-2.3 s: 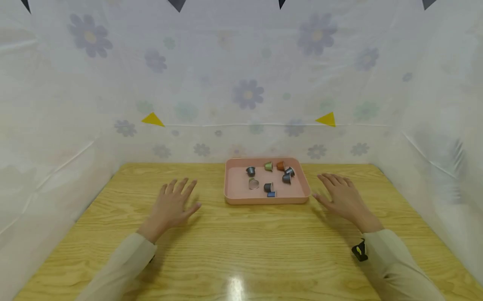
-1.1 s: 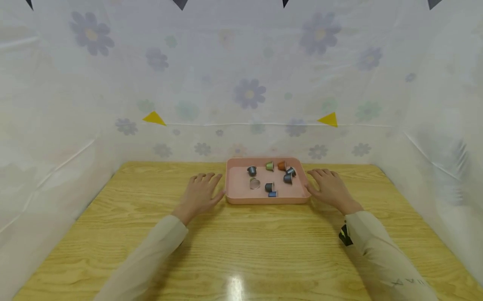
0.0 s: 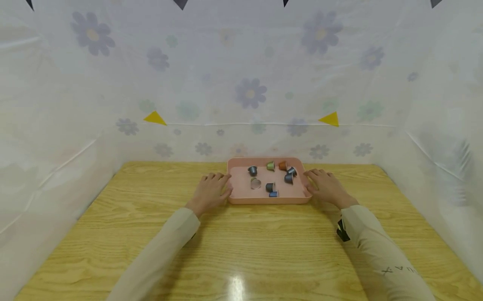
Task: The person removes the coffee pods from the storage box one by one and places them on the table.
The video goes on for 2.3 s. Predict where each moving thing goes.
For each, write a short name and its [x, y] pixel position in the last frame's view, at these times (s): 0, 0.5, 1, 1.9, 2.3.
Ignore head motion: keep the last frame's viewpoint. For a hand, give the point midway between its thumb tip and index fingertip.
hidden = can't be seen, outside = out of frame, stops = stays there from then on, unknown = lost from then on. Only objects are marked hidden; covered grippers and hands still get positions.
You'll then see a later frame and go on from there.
pink plastic tray: [269, 181] [269, 180] [269, 181] [264, 185] [262, 189]
dark gray coffee pod: [289, 179] [289, 179] [288, 179] [286, 183] [283, 187]
left hand: [234, 181] [233, 184] [233, 185] [228, 190] [226, 194]
right hand: [307, 180] [306, 180] [306, 180] [304, 184] [302, 188]

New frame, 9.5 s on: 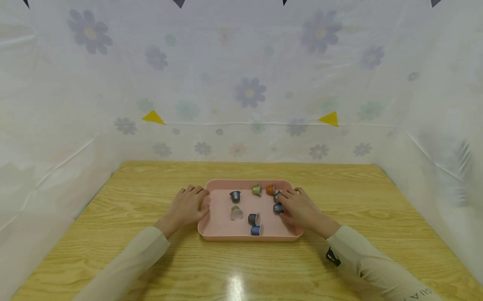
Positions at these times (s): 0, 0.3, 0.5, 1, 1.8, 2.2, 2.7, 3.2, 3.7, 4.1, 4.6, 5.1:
dark gray coffee pod: [278, 208] [279, 207] [279, 206] [284, 203] [295, 193] [301, 189] [305, 190] stops
right hand: [280, 208] [280, 207] [281, 207] [284, 205] [293, 192] [298, 189] [303, 190] stops

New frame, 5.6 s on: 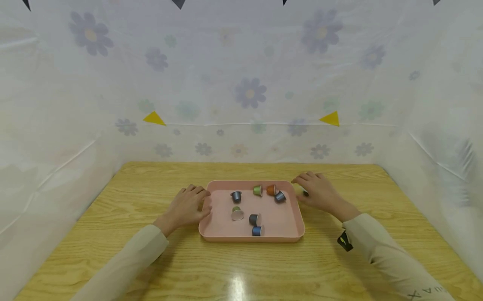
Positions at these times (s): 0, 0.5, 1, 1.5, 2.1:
right hand: [296, 190] [287, 195] [280, 196] stops

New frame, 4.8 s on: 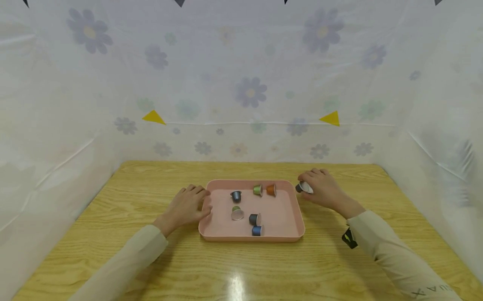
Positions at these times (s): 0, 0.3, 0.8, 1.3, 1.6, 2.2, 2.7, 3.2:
dark blue coffee pod: [303, 187] [309, 188] [317, 187] [322, 188] [323, 192] stops
right hand: [302, 187] [307, 187] [316, 186] [321, 188] stops

